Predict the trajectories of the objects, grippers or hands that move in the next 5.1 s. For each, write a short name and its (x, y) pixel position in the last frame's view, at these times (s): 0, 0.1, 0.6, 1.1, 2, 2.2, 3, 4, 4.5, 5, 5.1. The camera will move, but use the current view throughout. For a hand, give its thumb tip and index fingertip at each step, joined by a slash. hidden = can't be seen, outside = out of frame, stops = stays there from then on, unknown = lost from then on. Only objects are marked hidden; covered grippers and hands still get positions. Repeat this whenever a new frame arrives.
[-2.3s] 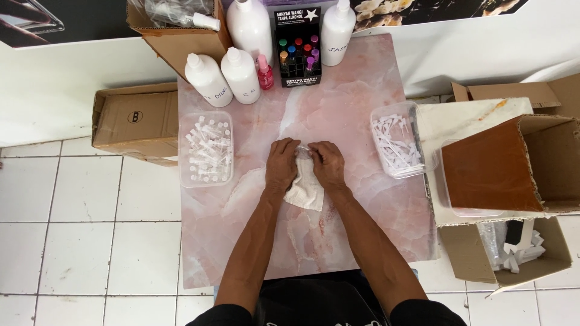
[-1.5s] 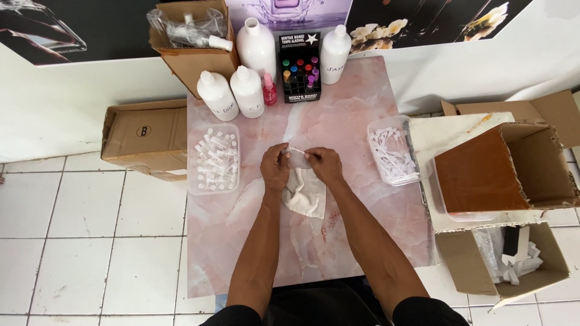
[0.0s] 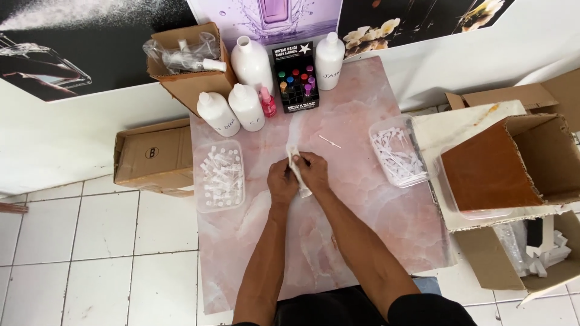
left hand: (297, 165)/(296, 159) (295, 168)/(296, 159) (295, 166)/(295, 159) (292, 164)/(289, 154) (296, 166)/(295, 160) (292, 167)/(291, 158) (281, 167)/(287, 163) (288, 168)/(291, 165) (291, 164)/(292, 174) (291, 170)/(295, 166) (291, 170)/(294, 165)
right hand: (294, 156)/(295, 153) (297, 156)/(296, 155) (297, 160)/(293, 157) (296, 161)/(292, 163) (295, 159)/(295, 158) (297, 157)/(293, 158) (292, 170)/(288, 159) (300, 154)/(298, 163) (298, 169)/(294, 164) (303, 166)/(294, 163) (303, 166)/(294, 165)

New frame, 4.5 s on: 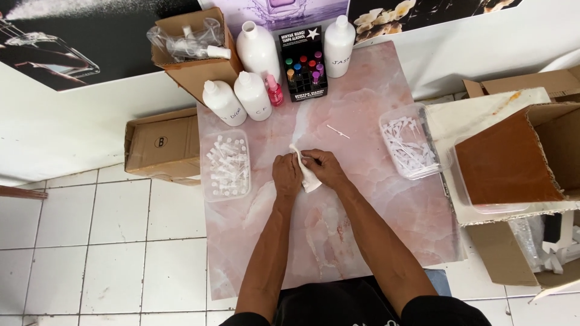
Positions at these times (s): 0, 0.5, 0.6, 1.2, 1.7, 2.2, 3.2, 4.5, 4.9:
white wiping cloth: (304, 170) (305, 166) (305, 166) (305, 169) (306, 167) (309, 188) (312, 192) (309, 192) (336, 198)
small clear perfume vial: hidden hidden hidden hidden hidden (297, 162) (298, 162) (291, 161) (325, 179)
left hand: (295, 154)/(296, 164) (295, 160)/(299, 156) (295, 160)/(299, 155) (301, 154)/(299, 168) (299, 156)/(302, 157) (299, 155)/(297, 150) (306, 159)/(298, 146) (294, 165)/(288, 143) (330, 168)/(331, 162)
right hand: (303, 159)/(298, 154) (307, 155)/(299, 153) (307, 156)/(299, 154) (305, 165)/(299, 157) (308, 161)/(303, 161) (314, 185)/(306, 183) (318, 192)/(312, 187) (311, 197)/(308, 185) (347, 183)/(346, 176)

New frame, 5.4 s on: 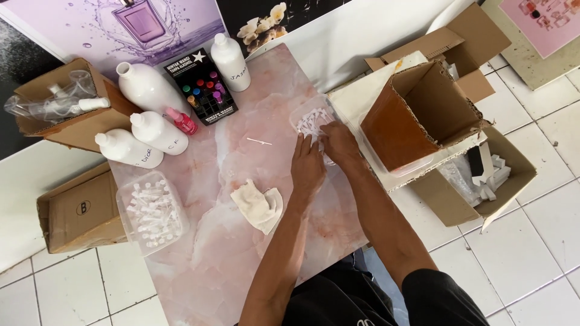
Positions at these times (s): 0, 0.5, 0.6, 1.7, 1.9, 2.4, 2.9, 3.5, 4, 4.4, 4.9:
small clear perfume vial: hidden hidden hidden hidden hidden (227, 197) (218, 191) (229, 182) stops
white spray pump with dip tube: hidden hidden hidden (298, 152) (270, 162) (233, 179) (244, 172) (243, 171) (230, 167) (228, 172) (228, 173)
left hand: (321, 152)/(317, 142) (320, 154)/(314, 145) (320, 155)/(314, 146) (302, 150)/(296, 144) (272, 162)/(268, 161) (232, 187)/(233, 187) (221, 182)/(215, 178) (236, 174)/(226, 168) (237, 175)/(227, 169) (233, 175)/(225, 168) (230, 176)/(227, 169)
right hand: (323, 139)/(321, 130) (321, 137)/(318, 136) (323, 135)/(319, 135) (302, 145)/(293, 144) (271, 162)/(264, 160) (230, 183)/(228, 171) (243, 172)/(243, 164) (244, 170)/(244, 163) (231, 167)/(227, 158) (230, 171)/(222, 167) (240, 173)/(227, 166)

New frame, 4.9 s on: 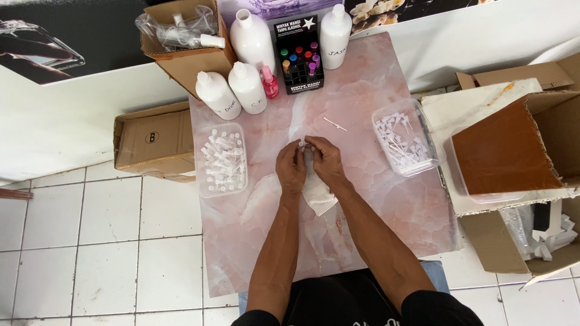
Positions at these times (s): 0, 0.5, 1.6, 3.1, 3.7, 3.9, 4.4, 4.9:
right hand: (313, 147)/(304, 136) (306, 153)/(302, 144) (309, 146)/(307, 141) (304, 148)/(301, 146) stops

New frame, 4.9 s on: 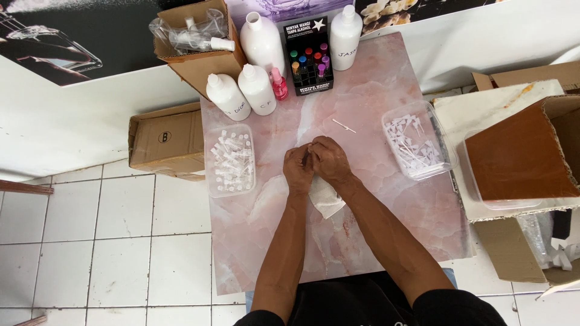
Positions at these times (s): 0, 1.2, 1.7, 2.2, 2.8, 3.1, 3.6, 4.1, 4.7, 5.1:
small clear perfume vial: hidden (305, 152) (314, 153) (314, 150) (316, 148) (319, 149) stops
right hand: (310, 146)/(310, 150) (327, 151)/(322, 138) (318, 155)/(316, 146) (323, 151)/(317, 141) (321, 153)/(319, 140) (325, 151)/(322, 141) (329, 149)/(322, 140) (330, 146)/(321, 138) (331, 145)/(320, 144) (331, 144)/(322, 145)

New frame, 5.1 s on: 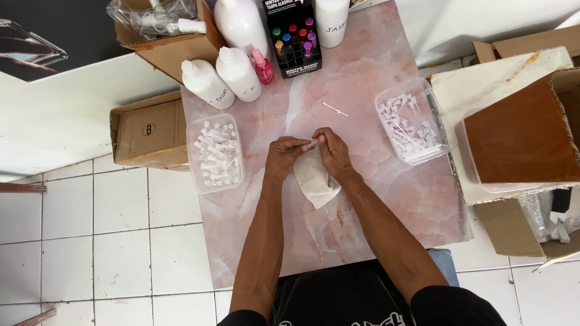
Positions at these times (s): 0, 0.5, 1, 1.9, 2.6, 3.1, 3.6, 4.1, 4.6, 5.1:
left hand: (313, 147)/(312, 139) (311, 145)/(310, 140) (308, 145)/(304, 135) (303, 143)/(298, 133) (295, 143)/(292, 134) (299, 146)/(296, 136) stops
right hand: (322, 135)/(312, 136) (320, 135)/(312, 136) (317, 140)/(310, 134) (311, 145)/(309, 135) (303, 147)/(303, 141) (308, 143)/(309, 136) stops

